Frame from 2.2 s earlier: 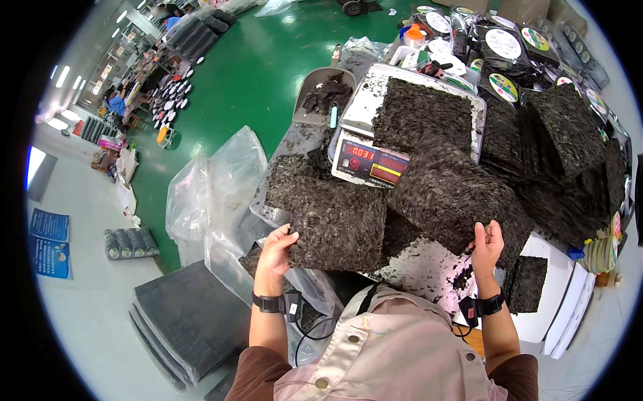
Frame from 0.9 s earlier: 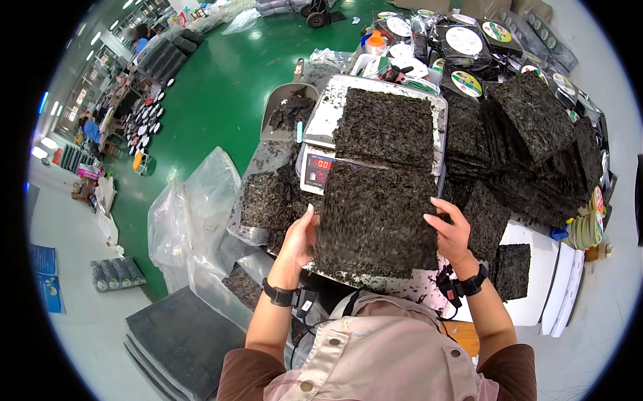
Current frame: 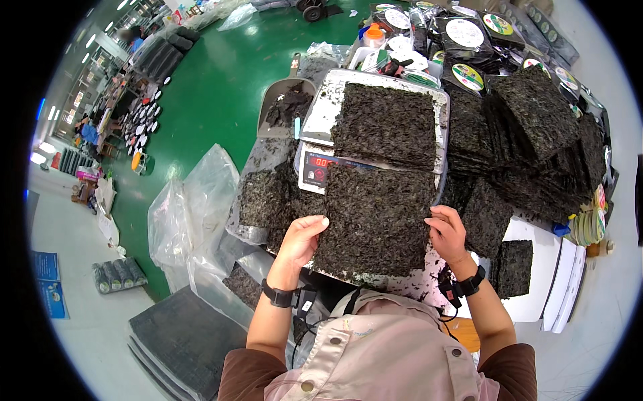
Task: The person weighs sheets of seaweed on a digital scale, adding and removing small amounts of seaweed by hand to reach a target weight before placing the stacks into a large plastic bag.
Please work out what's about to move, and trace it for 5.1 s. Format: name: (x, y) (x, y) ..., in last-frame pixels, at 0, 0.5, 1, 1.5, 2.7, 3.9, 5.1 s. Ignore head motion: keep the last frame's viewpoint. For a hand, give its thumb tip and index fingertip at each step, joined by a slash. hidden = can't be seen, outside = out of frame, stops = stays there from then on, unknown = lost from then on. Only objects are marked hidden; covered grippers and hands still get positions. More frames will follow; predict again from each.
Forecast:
large dark seaweed sheet: (376, 221) (387, 113) (387, 116) (387, 116) hidden hidden hidden
large dark seaweed sheet: hidden (358, 230) (367, 225) (379, 228) (385, 113) (385, 113) hidden
left hand: (326, 221)/(327, 220) (316, 224)/(324, 221) (318, 230)/(324, 217) (329, 219)/(327, 209) (362, 271)/(366, 268) (313, 240)/(306, 237) (257, 232)/(253, 232)
right hand: (433, 223)/(429, 218) (436, 124)/(445, 108) (441, 185)/(439, 180) (433, 229)/(427, 228) (449, 141)/(451, 135) (377, 225)/(380, 210) (356, 246)/(356, 239)

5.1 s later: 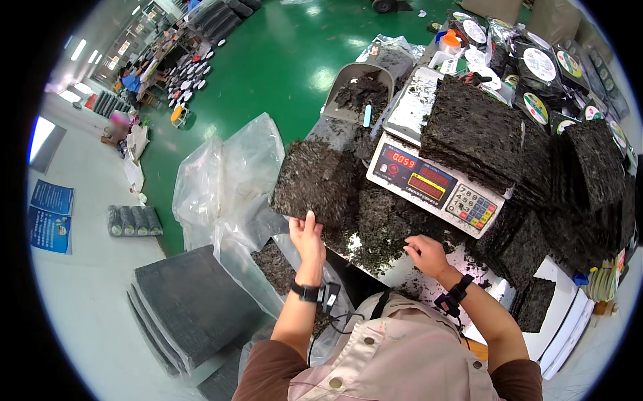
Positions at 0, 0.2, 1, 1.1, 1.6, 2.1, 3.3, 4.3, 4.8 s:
ragged seaweed sheet: (313, 183) (343, 215) (421, 235) (420, 235) (421, 256) (427, 252) (441, 257) stops
left hand: (310, 213)/(305, 212) (337, 236)/(330, 232) (379, 236)/(377, 227) (379, 235)/(377, 226) (389, 252)/(384, 238) (365, 216)/(359, 217) (437, 149)/(447, 120) (414, 97)/(410, 87) (386, 166)/(381, 142)
right hand: (407, 249)/(409, 242) (393, 252)/(389, 231) (447, 235)/(446, 230) (447, 237)/(446, 232) (449, 256)/(452, 247) (452, 256)/(453, 254) (479, 271)/(481, 263) (512, 119)/(516, 121) (523, 198)/(527, 195)

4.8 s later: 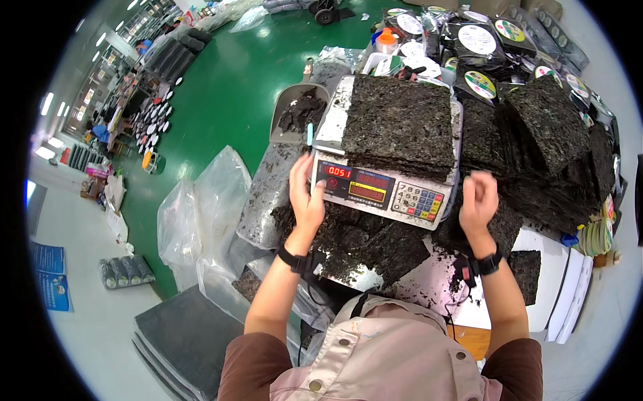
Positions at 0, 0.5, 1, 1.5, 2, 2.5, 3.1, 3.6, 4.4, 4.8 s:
small torn seaweed piece: hidden hidden (370, 246) (373, 243) (397, 240) (446, 168) (484, 128) (422, 232) hidden hidden
left hand: (322, 182)/(313, 160) (357, 239)/(345, 232) (363, 230)/(358, 223) (357, 230)/(353, 223) (357, 162)/(349, 133) (352, 118)/(346, 107) (365, 137)/(362, 111) (334, 178)/(321, 159) (354, 238)/(348, 236) (312, 194)/(308, 210)
right hand: (466, 180)/(471, 176) (402, 251)/(405, 251) (374, 247)/(379, 236) (388, 249)/(391, 243) (410, 243)/(417, 237) (470, 174)/(463, 173) (489, 141)/(483, 142) (432, 236)/(432, 236) (412, 272)/(417, 261) (425, 242)/(427, 239)

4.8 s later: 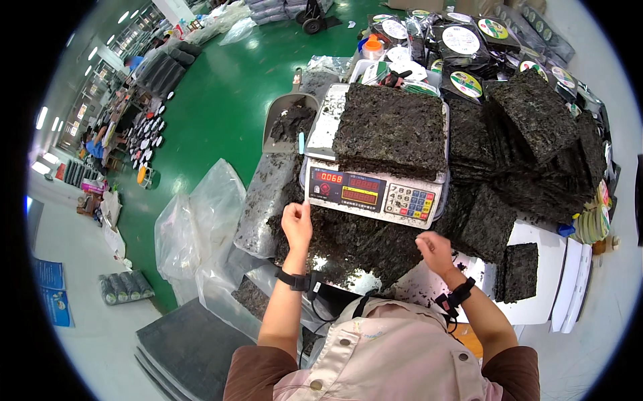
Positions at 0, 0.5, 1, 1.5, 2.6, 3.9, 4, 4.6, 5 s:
stack of dark seaweed sheets: (390, 130) (390, 130) (389, 120) (393, 120) (395, 133) (450, 243) (457, 241) (476, 218) (476, 218)
left hand: (305, 202)/(302, 218) (306, 146)/(297, 145) (356, 120)/(352, 112) (366, 146)/(356, 115) (339, 118)/(334, 127) (431, 250)/(420, 228) (440, 246)/(429, 224) (426, 260)/(414, 247) (366, 343)/(363, 339)
right hand: (418, 242)/(421, 239) (465, 151)/(466, 147) (425, 119)/(444, 100) (416, 146)/(426, 118) (442, 119)/(448, 131) (478, 244)/(478, 229) (486, 241)/(484, 228) (482, 281)/(485, 273) (434, 287)/(448, 265)

